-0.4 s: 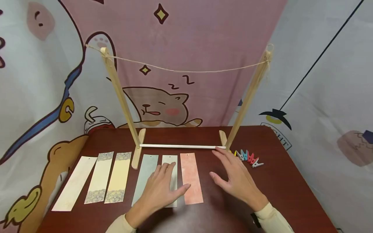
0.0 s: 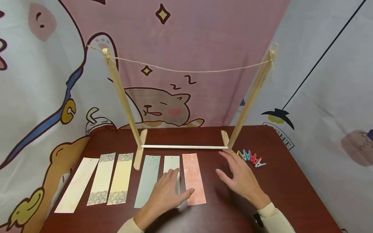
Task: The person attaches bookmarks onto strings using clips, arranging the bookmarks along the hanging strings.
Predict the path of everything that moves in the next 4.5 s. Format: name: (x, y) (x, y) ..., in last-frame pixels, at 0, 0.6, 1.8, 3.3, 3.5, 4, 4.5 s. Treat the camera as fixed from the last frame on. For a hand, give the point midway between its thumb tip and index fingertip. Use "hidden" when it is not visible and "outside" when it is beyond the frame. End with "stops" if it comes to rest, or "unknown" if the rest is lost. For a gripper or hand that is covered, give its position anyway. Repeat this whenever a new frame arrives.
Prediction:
salmon pink bookmark: (194, 179) (194, 179) (194, 178) (195, 180) (194, 178) (202, 165) (210, 156)
yellow clothespin: (239, 153) hidden (238, 154) (239, 153) (238, 151) (239, 145) (244, 135)
left hand: (191, 180) (192, 180) (193, 179) (193, 181) (193, 181) (198, 172) (205, 163)
right hand: (223, 162) (226, 158) (239, 151) (243, 153) (242, 152) (243, 145) (249, 133)

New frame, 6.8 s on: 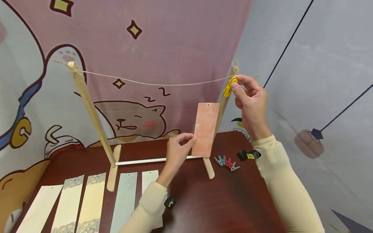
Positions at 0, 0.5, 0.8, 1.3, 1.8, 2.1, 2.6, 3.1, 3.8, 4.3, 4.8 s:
salmon pink bookmark: (205, 130) (210, 124) (213, 120) (216, 117) (214, 113) (215, 111) (215, 109) (215, 111) (218, 111) stops
yellow clothespin: (230, 87) (231, 77) (231, 72) (230, 68) (226, 73) (225, 75) (222, 76) (220, 81) stops
left hand: (200, 138) (205, 132) (209, 129) (211, 124) (210, 120) (210, 118) (211, 117) (211, 120) (200, 136) (188, 149) (175, 162)
right hand: (237, 81) (237, 72) (238, 65) (237, 61) (232, 65) (231, 67) (228, 70) (230, 73) (241, 88) (238, 108) (239, 116)

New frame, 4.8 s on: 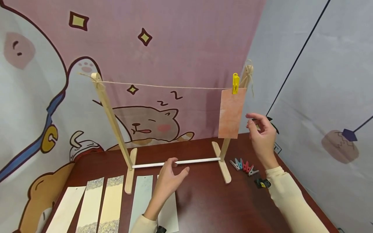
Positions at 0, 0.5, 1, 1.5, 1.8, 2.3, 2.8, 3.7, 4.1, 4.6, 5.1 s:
pale greenish-white bookmark: (169, 208) (169, 208) (169, 208) (169, 208) (169, 208) (169, 200) (171, 199) (175, 177) (177, 169) (183, 159) (189, 150)
gray clothespin: (235, 164) (235, 164) (235, 164) (235, 164) (235, 164) (233, 162) (233, 162) (234, 160) (230, 156) (228, 143) (224, 132)
left hand: (188, 165) (178, 171) (169, 181) (167, 190) (169, 196) (167, 202) (166, 201) (171, 184) (174, 176) (180, 166) (185, 158)
right hand: (254, 118) (251, 126) (243, 140) (240, 151) (237, 157) (238, 164) (238, 165) (238, 159) (236, 154) (233, 141) (230, 130)

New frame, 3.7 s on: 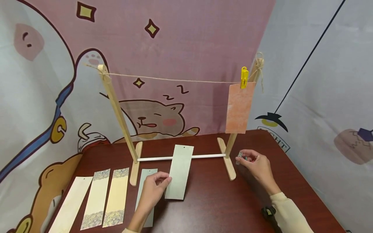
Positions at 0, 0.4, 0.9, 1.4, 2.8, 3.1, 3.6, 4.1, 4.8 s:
pale greenish-white bookmark: (180, 172) (182, 163) (188, 153) (195, 145) (205, 122) (207, 119) (210, 115) (213, 114) (214, 114)
gray clothespin: (240, 157) (236, 153) (235, 140) (231, 128) (230, 84) (228, 77) (224, 73) (220, 77) (220, 79)
left hand: (176, 179) (178, 171) (185, 162) (190, 154) (201, 131) (203, 127) (206, 123) (208, 122) (210, 122)
right hand: (243, 156) (242, 151) (240, 138) (237, 126) (238, 79) (235, 71) (230, 66) (224, 70) (222, 72)

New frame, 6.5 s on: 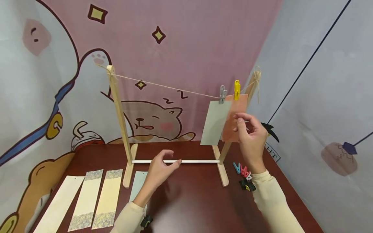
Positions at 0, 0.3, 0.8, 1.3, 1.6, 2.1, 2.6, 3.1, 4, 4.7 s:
sage blue-green bookmark: (138, 187) (138, 187) (138, 187) (138, 187) (138, 187) (138, 187) (141, 197) (141, 197) (144, 191) (153, 178)
light blue clothespin: (237, 168) (237, 168) (237, 168) (237, 168) (237, 168) (237, 168) (235, 166) (234, 164) (235, 160) (233, 153)
left hand: (182, 158) (176, 163) (165, 175) (151, 185) (148, 190) (142, 196) (139, 200) (138, 202) (140, 191) (148, 179)
right hand: (242, 117) (244, 122) (244, 133) (247, 143) (246, 148) (244, 155) (239, 161) (238, 166) (240, 160) (239, 150)

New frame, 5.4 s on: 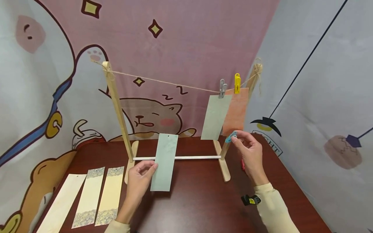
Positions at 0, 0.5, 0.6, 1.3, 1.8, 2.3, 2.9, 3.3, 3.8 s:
sage blue-green bookmark: (164, 162) (171, 152) (172, 151) (181, 139) (184, 131) (188, 126) (191, 122) (191, 121) (193, 120)
light blue clothespin: (231, 137) (226, 128) (225, 127) (214, 111) (210, 103) (206, 93) (205, 85) (203, 85) (200, 87)
left hand: (161, 165) (166, 156) (168, 154) (176, 142) (180, 135) (183, 130) (186, 126) (186, 124) (190, 124)
right hand: (239, 135) (233, 125) (233, 123) (221, 109) (216, 99) (213, 90) (212, 79) (209, 78) (206, 80)

